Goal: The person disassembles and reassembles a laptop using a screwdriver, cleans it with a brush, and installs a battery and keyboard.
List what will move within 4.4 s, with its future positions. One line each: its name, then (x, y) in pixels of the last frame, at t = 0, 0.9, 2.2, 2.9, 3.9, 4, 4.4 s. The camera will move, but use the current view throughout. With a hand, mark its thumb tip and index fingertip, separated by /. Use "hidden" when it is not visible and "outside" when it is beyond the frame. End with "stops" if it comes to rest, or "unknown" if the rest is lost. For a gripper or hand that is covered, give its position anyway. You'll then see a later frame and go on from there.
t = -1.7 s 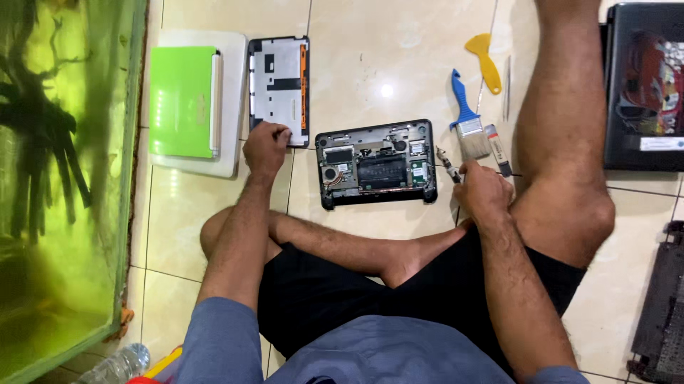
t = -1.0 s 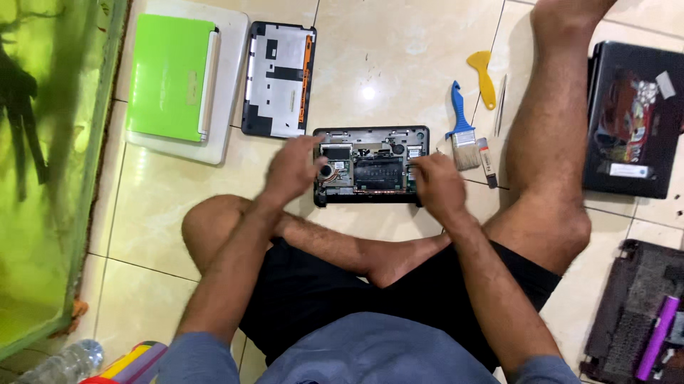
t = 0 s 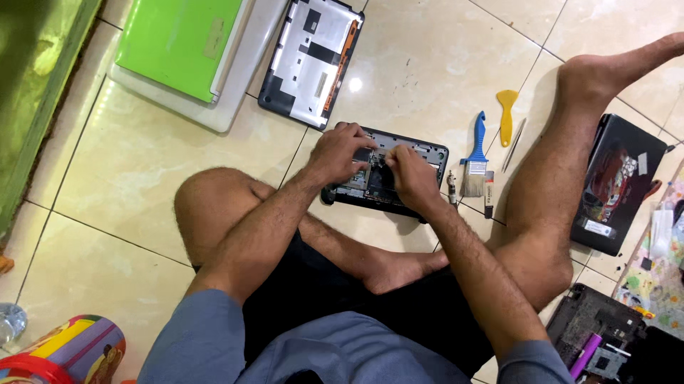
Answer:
black hard drive caddy: (383, 179) (385, 181) (349, 101) (298, 54) (305, 59) stops
left hand: (366, 165)/(374, 145) (380, 166)/(373, 161) (341, 104)/(320, 82) (290, 58)/(257, 44) (365, 151)/(361, 126) stops
right hand: (389, 162)/(389, 162) (416, 182)/(417, 171) (413, 174)/(419, 169) (448, 195)/(453, 184) (415, 153)/(415, 154) (411, 151)/(415, 153) (425, 156)/(425, 154)

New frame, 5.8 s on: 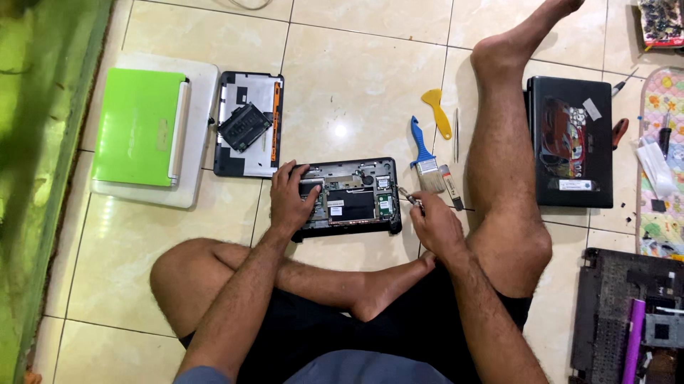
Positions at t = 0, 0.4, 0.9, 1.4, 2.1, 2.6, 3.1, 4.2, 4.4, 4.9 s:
black and silver screwdriver: (413, 199) (400, 197) (400, 201) (401, 209) (422, 193) (417, 192) (400, 182) stops
left hand: (318, 186)/(307, 166) (319, 186)/(308, 166) (326, 189)/(311, 165) (328, 189)/(312, 165) (387, 185)/(384, 180) stops
right hand: (416, 206)/(414, 198) (404, 208)/(401, 196) (404, 208)/(400, 193) (403, 213)/(391, 196) (419, 192)/(420, 187) (416, 190)/(419, 187) (400, 180)/(408, 183) (406, 188)/(394, 176) (401, 185)/(399, 176) (409, 184)/(401, 180)

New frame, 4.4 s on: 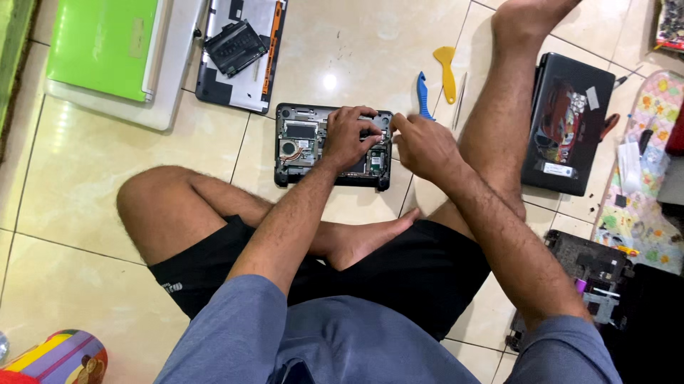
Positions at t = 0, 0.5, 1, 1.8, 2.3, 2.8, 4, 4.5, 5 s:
black and silver screwdriver: (394, 133) (396, 133) (424, 138) (426, 139) (422, 138) (420, 142) hidden (375, 136) (380, 136)
left hand: (380, 140)/(379, 136) (378, 140)/(378, 135) (370, 131)/(377, 131) (238, 81)/(234, 104) (243, 100)/(239, 97) (284, 94)/(285, 90) (373, 149)/(375, 130) (376, 151)/(370, 125) (374, 148)/(369, 125)
right hand: (397, 139)/(396, 129) (406, 139)/(398, 134) (416, 141)/(417, 130) (417, 134)/(420, 129) (413, 133)/(417, 130) (410, 138)/(418, 131) (386, 139)/(372, 138) (382, 138)/(373, 133) (392, 136)/(378, 132)

